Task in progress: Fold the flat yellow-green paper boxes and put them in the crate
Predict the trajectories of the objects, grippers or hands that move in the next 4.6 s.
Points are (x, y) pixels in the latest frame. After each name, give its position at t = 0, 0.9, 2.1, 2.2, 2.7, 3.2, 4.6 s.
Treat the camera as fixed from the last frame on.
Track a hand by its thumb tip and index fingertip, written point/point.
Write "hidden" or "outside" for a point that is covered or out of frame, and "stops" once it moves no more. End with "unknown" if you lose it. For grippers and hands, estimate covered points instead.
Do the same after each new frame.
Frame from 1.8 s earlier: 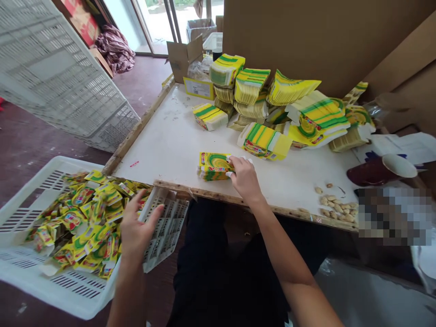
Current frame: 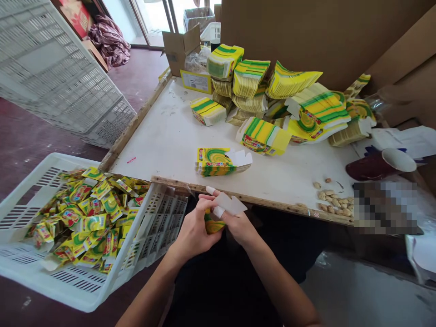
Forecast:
yellow-green paper box: (217, 216) (206, 213) (204, 208) (204, 208) (209, 204) hidden hidden
yellow-green paper box: (219, 157) (219, 157) (219, 157) (219, 157) (219, 157) (218, 158) (202, 208)
left hand: (216, 224)/(216, 205) (207, 224)/(206, 204) (209, 216)/(206, 197) (209, 217)/(206, 198) (210, 214)/(209, 195) (134, 204)/(108, 191) (211, 229)/(199, 186)
right hand: (215, 208)/(204, 189) (217, 219)/(209, 216) (210, 216)/(203, 205) (210, 217)/(204, 208) (213, 211)/(212, 189) (229, 167)/(224, 154) (220, 207)/(208, 212)

